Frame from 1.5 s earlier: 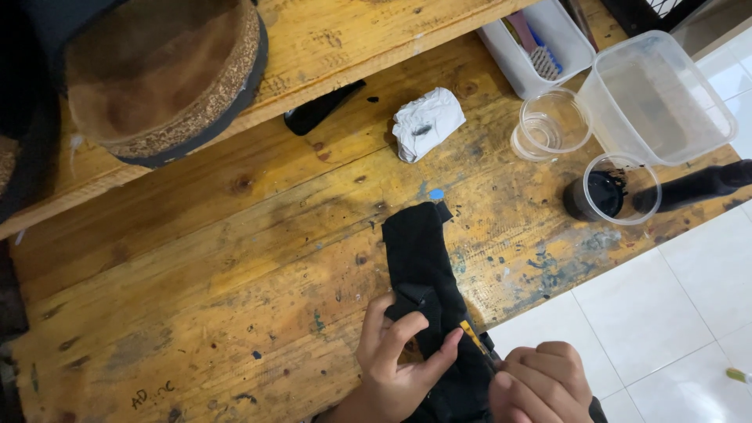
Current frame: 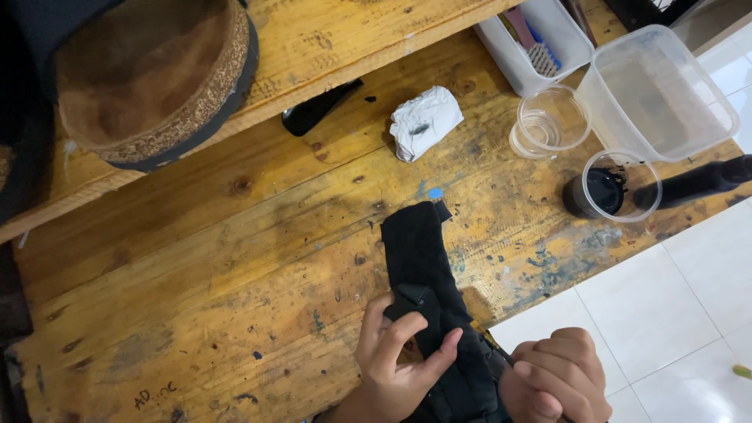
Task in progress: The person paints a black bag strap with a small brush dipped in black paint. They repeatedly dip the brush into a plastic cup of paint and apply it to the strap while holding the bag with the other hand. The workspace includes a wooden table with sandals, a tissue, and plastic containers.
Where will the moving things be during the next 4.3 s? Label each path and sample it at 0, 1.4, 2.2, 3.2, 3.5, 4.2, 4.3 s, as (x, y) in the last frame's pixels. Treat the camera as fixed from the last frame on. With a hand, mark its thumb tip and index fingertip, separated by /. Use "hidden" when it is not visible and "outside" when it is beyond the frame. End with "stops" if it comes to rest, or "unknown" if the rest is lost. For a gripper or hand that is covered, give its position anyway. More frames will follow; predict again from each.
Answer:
small paintbrush with black handle: (508, 358) (495, 351) (701, 303) (690, 240) (543, 368) (501, 392) (499, 390)
left hand: (457, 329)/(425, 326) (454, 325)/(425, 325) (455, 332)/(425, 324) (444, 318)/(422, 321) (444, 322)/(421, 325) (438, 331)/(429, 327) (436, 331)/(428, 326)
right hand: (548, 397)/(519, 367) (527, 395)/(503, 362) (686, 265)/(649, 267) (689, 217)/(661, 217) (572, 354)/(570, 366) (507, 377)/(503, 395) (504, 376)/(502, 394)

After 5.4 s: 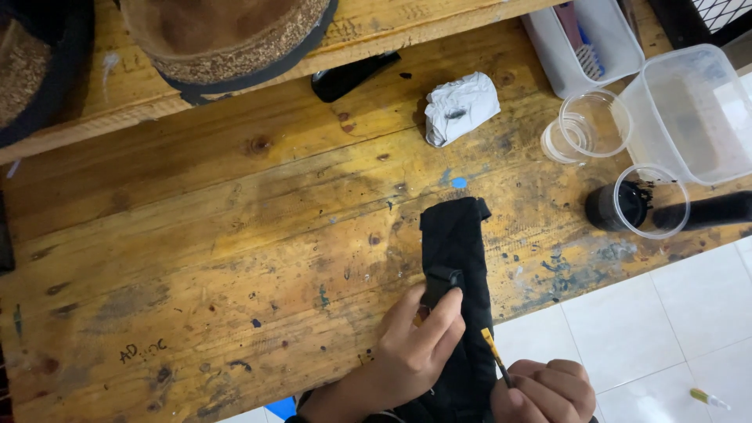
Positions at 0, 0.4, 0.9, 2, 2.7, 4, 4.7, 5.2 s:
small paintbrush with black handle: (508, 380) (506, 379) (511, 380) (592, 365) (569, 368) (593, 321) (590, 311) (587, 303)
black bag with padded strap: (468, 333) (465, 335) (462, 347) (468, 352) (453, 362) (475, 355) (483, 355) (487, 344)
left hand: (460, 308)/(460, 298) (453, 307)/(451, 296) (453, 303)/(444, 275) (440, 355)/(441, 323) (434, 346)/(453, 360) (475, 302)/(470, 315) (486, 284)/(489, 301) (464, 281)/(491, 286)
right hand: (511, 367)/(513, 384) (513, 367)/(511, 385) (523, 361)/(516, 387) (489, 360)/(583, 368) (470, 367)/(566, 367) (491, 327)/(586, 318) (501, 326)/(590, 305) (502, 320)/(585, 295)

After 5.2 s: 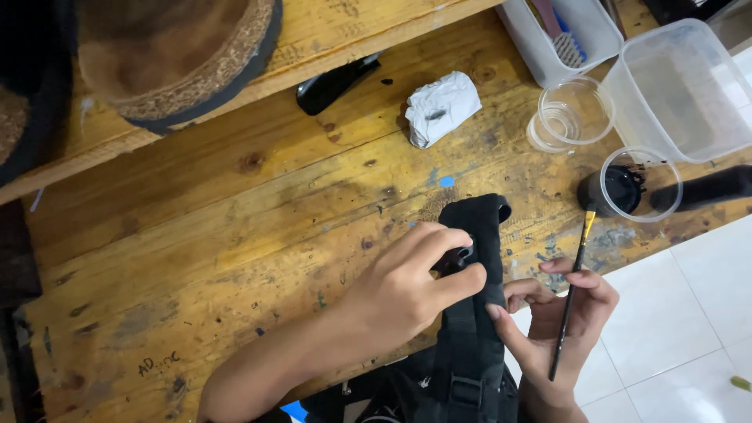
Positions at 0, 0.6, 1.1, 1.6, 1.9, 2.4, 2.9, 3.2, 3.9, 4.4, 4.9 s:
small paintbrush with black handle: (572, 290) (548, 363) (513, 372) (494, 378) (488, 376) (484, 372) (483, 370) (480, 366) (481, 366) (477, 375) (468, 381)
black bag with padded strap: (472, 337) (455, 340) (450, 353) (451, 357) (451, 357) (450, 357) (451, 358) (451, 358) (450, 360) (450, 366) (449, 369)
left hand: (445, 277)/(468, 279) (406, 278)/(453, 272) (411, 290)/(455, 283) (410, 293)/(457, 288) (412, 296)/(457, 295) (410, 300)/(455, 294) (409, 302)/(457, 297) (411, 303)/(458, 295) (410, 308)/(455, 299) (407, 302)/(456, 305) (403, 307)/(456, 311)
right hand: (491, 313)/(569, 282) (507, 364)/(540, 371) (512, 382)/(503, 369) (491, 386)/(498, 373) (484, 387)/(489, 364) (488, 393)/(484, 366) (489, 397)/(485, 369) (487, 411)/(485, 372) (493, 409)/(478, 370) (485, 415)/(473, 378) (479, 421)/(461, 379)

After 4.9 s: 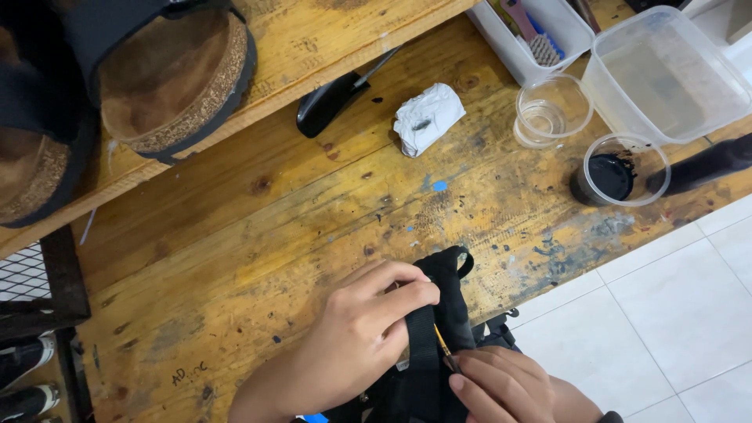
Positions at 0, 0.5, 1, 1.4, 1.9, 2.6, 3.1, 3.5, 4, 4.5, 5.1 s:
small paintbrush with black handle: (457, 372) (454, 370) (458, 373) (464, 371) (465, 365) (469, 367) (460, 353) (738, 306) (666, 184) (656, 178) (652, 177)
black bag with padded strap: (432, 358) (430, 359) (432, 360) (437, 359) (435, 361) (431, 365) (431, 361) (439, 351) (438, 336) (429, 330) (419, 340)
left hand: (389, 304)/(435, 303) (390, 302)/(436, 303) (415, 298)/(435, 301) (421, 297)/(436, 302) (407, 295)/(435, 299) (392, 299)/(431, 298) (389, 298)/(431, 293) (384, 285)/(425, 278) (400, 280)/(417, 280) (384, 281)/(411, 278) (379, 282)/(406, 283)
right hand: (468, 409)/(452, 371) (467, 409)/(444, 370) (466, 412)/(450, 377) (473, 407)/(451, 375) (476, 403)/(454, 368) (480, 408)/(464, 370) (477, 400)/(461, 357) (720, 269)/(668, 261) (662, 163)/(638, 168) (652, 156)/(632, 165) (648, 160)/(635, 166)

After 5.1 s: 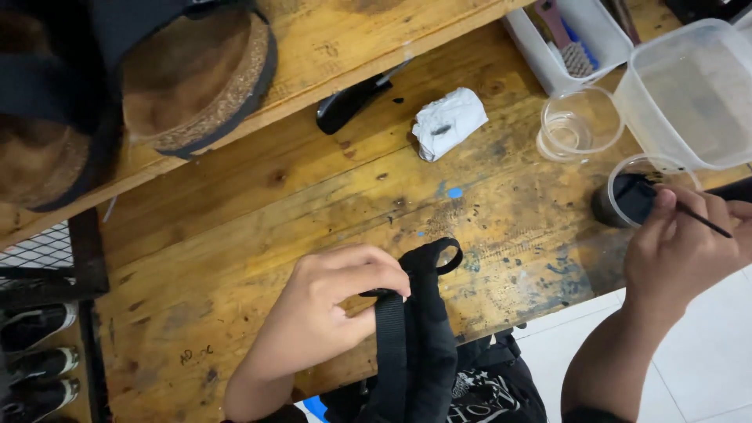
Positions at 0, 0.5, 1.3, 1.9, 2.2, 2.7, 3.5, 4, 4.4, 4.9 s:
small paintbrush with black handle: (679, 206) (516, 408) (442, 383) (443, 372) (448, 380) (460, 388) (526, 357) (528, 356) (530, 364) (528, 364)
black bag with padded strap: (416, 357) (413, 356) (409, 370) (409, 375) (409, 376) (411, 377) (427, 379) (426, 385) (422, 390) (421, 393)
left hand: (381, 294)/(407, 299) (391, 292)/(404, 296) (393, 302)/(412, 306) (392, 302)/(412, 308) (388, 300)/(411, 305) (387, 299)/(411, 301) (404, 300)/(412, 301) (402, 307)/(410, 310) (400, 313)/(404, 317) (402, 317)/(404, 321)
right hand: (677, 188)/(662, 192) outside/(521, 399) (452, 422)/(431, 382) (454, 414)/(433, 369) (462, 415)/(441, 376) (469, 412)/(445, 367) (530, 366)/(503, 339) (525, 359)/(499, 335) (524, 368)/(498, 344) (527, 370)/(502, 342)

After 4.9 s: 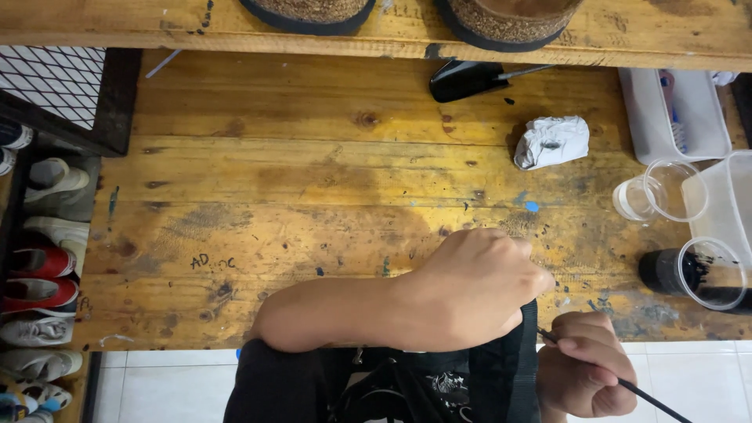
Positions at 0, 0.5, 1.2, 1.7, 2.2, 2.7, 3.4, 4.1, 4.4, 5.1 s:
small paintbrush with black handle: (604, 374) (616, 379) (598, 382) outside outside (743, 304) (743, 300) outside (548, 408) (544, 389)
black bag with padded strap: (502, 370) (504, 372) (508, 368) (545, 352) (587, 325) (577, 315) (576, 317) (581, 324) (577, 330) (594, 337)
left hand: (497, 295)/(500, 299) (505, 302)/(504, 302) (519, 314)/(537, 309) (537, 291)/(576, 303) (549, 258)/(591, 278) (532, 248)/(573, 270) (529, 255)/(572, 272) (548, 266)/(578, 269) (548, 278)/(575, 280) (571, 286)/(595, 296)
right hand: (610, 378)/(572, 348) (618, 384)/(570, 357) (604, 383)/(586, 368) outside outside (745, 285)/(739, 288) (747, 281)/(738, 285) outside/(749, 358) (550, 406)/(545, 410) (541, 390)/(543, 379)

